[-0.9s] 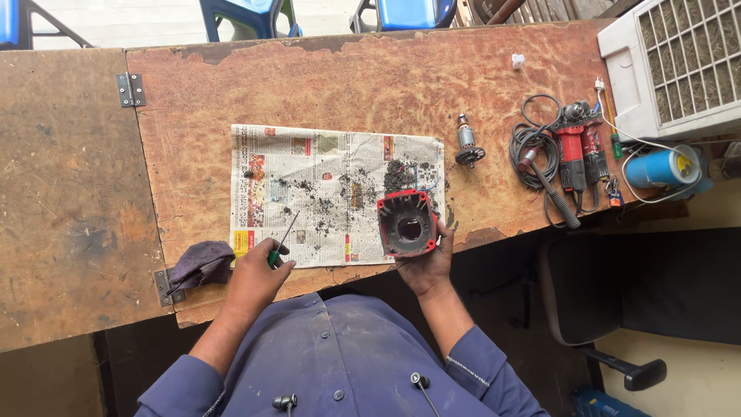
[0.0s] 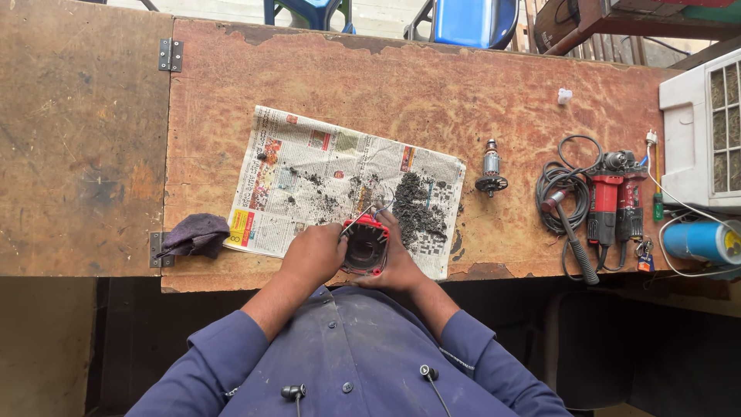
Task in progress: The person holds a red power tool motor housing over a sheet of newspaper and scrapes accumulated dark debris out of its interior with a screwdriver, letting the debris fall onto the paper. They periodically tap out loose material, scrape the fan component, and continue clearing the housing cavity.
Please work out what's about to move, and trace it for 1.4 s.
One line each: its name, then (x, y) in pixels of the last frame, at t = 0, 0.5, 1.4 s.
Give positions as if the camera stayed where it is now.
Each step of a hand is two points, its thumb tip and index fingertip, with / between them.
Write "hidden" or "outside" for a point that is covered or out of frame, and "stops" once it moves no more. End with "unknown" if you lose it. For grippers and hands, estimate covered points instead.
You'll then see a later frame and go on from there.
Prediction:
red motor housing: (365, 246) (357, 239) (387, 238)
green-handled screwdriver: (347, 227) (329, 233) (289, 217)
left hand: (343, 238)/(334, 239) (332, 244)/(322, 237) (296, 226)/(292, 223)
right hand: (351, 287)/(372, 208) (342, 273)/(374, 205) (367, 268)/(420, 219)

